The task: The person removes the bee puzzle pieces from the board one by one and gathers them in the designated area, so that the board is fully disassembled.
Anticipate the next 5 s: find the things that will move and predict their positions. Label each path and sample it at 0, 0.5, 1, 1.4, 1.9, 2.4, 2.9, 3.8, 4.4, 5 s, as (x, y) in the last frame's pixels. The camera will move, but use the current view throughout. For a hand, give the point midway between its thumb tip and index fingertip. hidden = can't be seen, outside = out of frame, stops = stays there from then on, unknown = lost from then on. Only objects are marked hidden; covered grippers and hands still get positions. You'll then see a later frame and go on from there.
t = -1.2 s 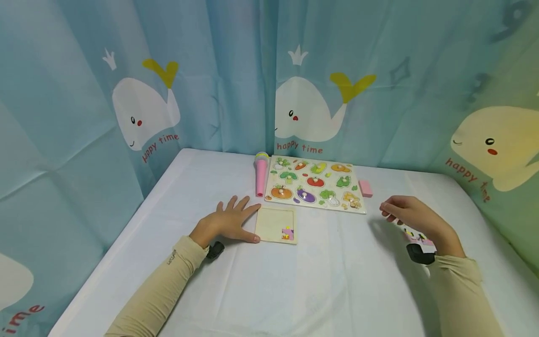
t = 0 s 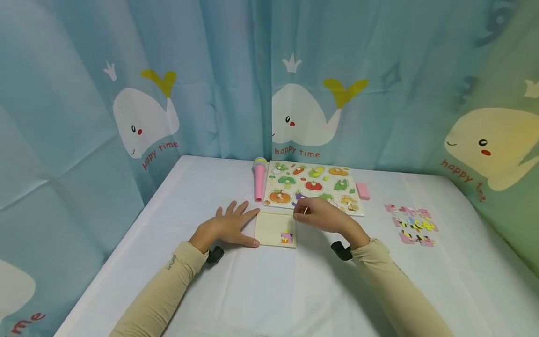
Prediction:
pink jigsaw piece with orange pattern: (286, 239) (286, 239) (286, 239) (285, 240) (286, 239) (287, 236) (296, 226) (316, 223) (328, 223) (346, 222)
right hand: (305, 218) (294, 233) (296, 235) (296, 232) (297, 230) (298, 228) (308, 219) (326, 216) (338, 215) (355, 215)

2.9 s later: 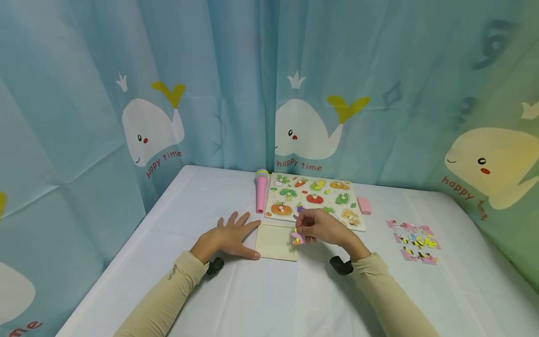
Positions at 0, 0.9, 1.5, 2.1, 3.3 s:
pink jigsaw piece with orange pattern: (297, 238) (317, 235) (329, 235) (347, 235) (396, 238)
right hand: (309, 230) (327, 228) (339, 228) (357, 228) (407, 232)

